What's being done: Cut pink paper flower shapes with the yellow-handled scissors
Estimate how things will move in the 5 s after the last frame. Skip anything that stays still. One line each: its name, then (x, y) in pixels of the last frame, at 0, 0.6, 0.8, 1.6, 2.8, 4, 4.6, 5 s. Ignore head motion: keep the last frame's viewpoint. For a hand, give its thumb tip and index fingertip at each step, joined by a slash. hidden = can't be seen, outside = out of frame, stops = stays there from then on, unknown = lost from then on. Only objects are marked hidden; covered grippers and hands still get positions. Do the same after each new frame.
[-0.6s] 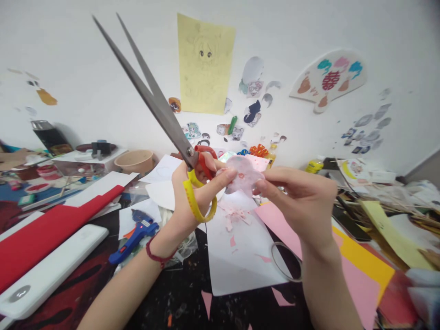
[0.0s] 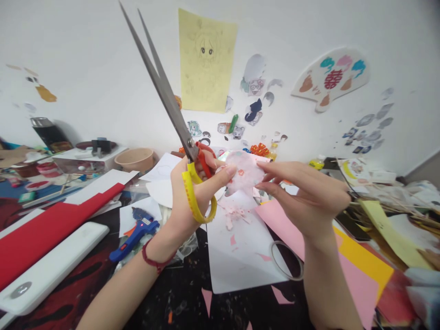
yellow and red handled scissors: (190, 148) (205, 154) (209, 153) (210, 151) (207, 157) (212, 159) (213, 159) (201, 149)
pink paper flower cutout: (243, 173) (248, 177) (250, 176) (253, 183) (250, 176) (258, 168) (264, 173) (254, 185)
left hand: (235, 167)/(213, 170) (248, 176)/(221, 178) (247, 176)/(224, 174) (242, 167)/(226, 190) (243, 174)/(218, 178) (249, 179)/(222, 180) (246, 177)/(223, 179) (246, 173)/(218, 177)
right hand: (258, 182)/(262, 167) (251, 183)/(254, 185) (258, 178)/(256, 179) (257, 191)/(254, 197) (249, 177)/(253, 186) (260, 169)/(263, 174) (268, 175)/(273, 179) (253, 182)/(256, 189)

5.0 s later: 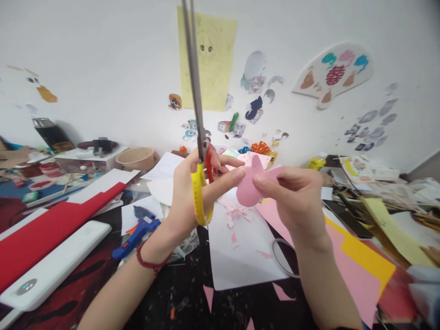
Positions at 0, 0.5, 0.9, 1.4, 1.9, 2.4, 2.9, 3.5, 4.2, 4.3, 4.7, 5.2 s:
yellow and red handled scissors: (201, 147) (201, 148) (202, 148) (212, 156) (203, 150) (210, 150) (231, 166) (218, 160) (205, 148) (202, 146) (204, 147) (202, 151)
pink paper flower cutout: (254, 182) (246, 183) (253, 187) (257, 194) (255, 185) (244, 185) (248, 216) (243, 208) (240, 198) stops
left hand: (246, 170)/(218, 175) (246, 172)/(217, 174) (236, 164)/(215, 185) (244, 184)/(236, 218) (235, 174)/(208, 192) (249, 192)/(218, 187) (257, 203)/(237, 193) (252, 193)/(219, 182) (242, 169)/(215, 181) (238, 165)/(213, 185) (243, 171)/(214, 180) (244, 175)/(213, 174)
right hand: (254, 179)/(256, 186) (244, 186)/(245, 189) (253, 199)/(248, 205) (265, 202)/(253, 215) (261, 194)/(255, 195) (246, 189)/(249, 197) (244, 208)/(262, 221) (237, 205)/(235, 212) (234, 197)/(245, 207) (235, 198)/(246, 207) (234, 197)/(245, 208) (236, 192)/(236, 201)

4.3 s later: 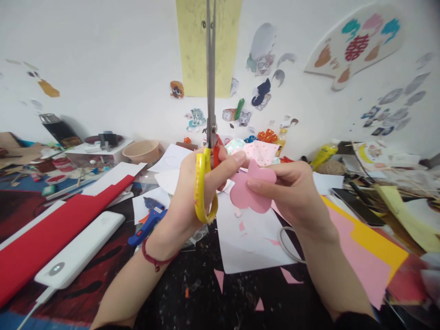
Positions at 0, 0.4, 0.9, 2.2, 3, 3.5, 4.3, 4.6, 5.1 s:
yellow and red handled scissors: (211, 134) (213, 135) (211, 139) (230, 148) (211, 137) (226, 142) (219, 139) (219, 141) (231, 145)
pink paper flower cutout: (252, 187) (252, 187) (255, 185) (266, 179) (254, 164) (261, 165) (251, 171) (247, 170) (252, 169)
left hand: (250, 152)/(223, 174) (256, 159)/(225, 170) (257, 163)/(224, 163) (265, 181)/(235, 172) (253, 162)/(223, 162) (258, 162)/(233, 165) (254, 167)/(225, 168) (249, 169)/(224, 163) (252, 166)/(227, 165)
right hand: (248, 188)/(258, 197) (247, 187)/(257, 197) (248, 182)/(247, 191) (258, 180)/(263, 186) (253, 174)/(256, 182) (259, 167)/(263, 180) (256, 185)/(239, 181) (252, 182)/(238, 179) (252, 174)/(248, 142)

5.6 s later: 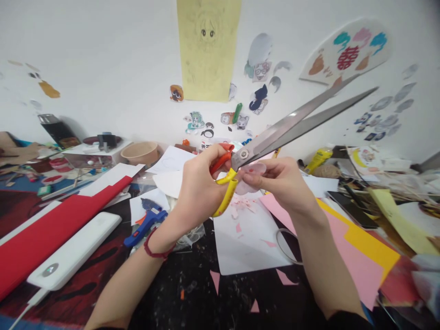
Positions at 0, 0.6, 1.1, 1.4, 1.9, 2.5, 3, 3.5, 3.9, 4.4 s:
yellow and red handled scissors: (242, 157) (228, 149) (234, 152) (238, 156) (241, 157) (234, 151) (232, 152) (232, 152) (235, 151) (237, 155)
pink paper flower cutout: (251, 177) (263, 161) (258, 174) (256, 181) (256, 183) (252, 176) stops
left hand: (251, 179)/(229, 172) (255, 170)/(228, 169) (248, 178)/(227, 172) (251, 181)/(227, 176) (251, 183)/(228, 178) (249, 180)/(224, 174) stops
right hand: (242, 178)/(244, 180) (257, 158)/(262, 174) (246, 166)/(254, 176) (245, 170)/(248, 172) (245, 170)/(247, 171) (252, 181)/(252, 181) (252, 178)/(253, 178) (251, 177)/(252, 176) (249, 176)/(251, 177) (248, 175)/(249, 177)

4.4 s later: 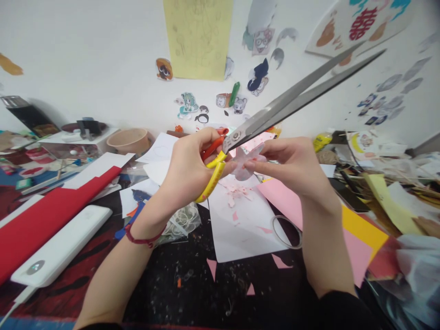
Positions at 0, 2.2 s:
yellow and red handled scissors: (232, 139) (225, 149)
pink paper flower cutout: (247, 162) (356, 127)
left hand: (246, 166)/(227, 160) (234, 166)/(214, 172)
right hand: (245, 162)/(246, 164) (369, 123)/(361, 125)

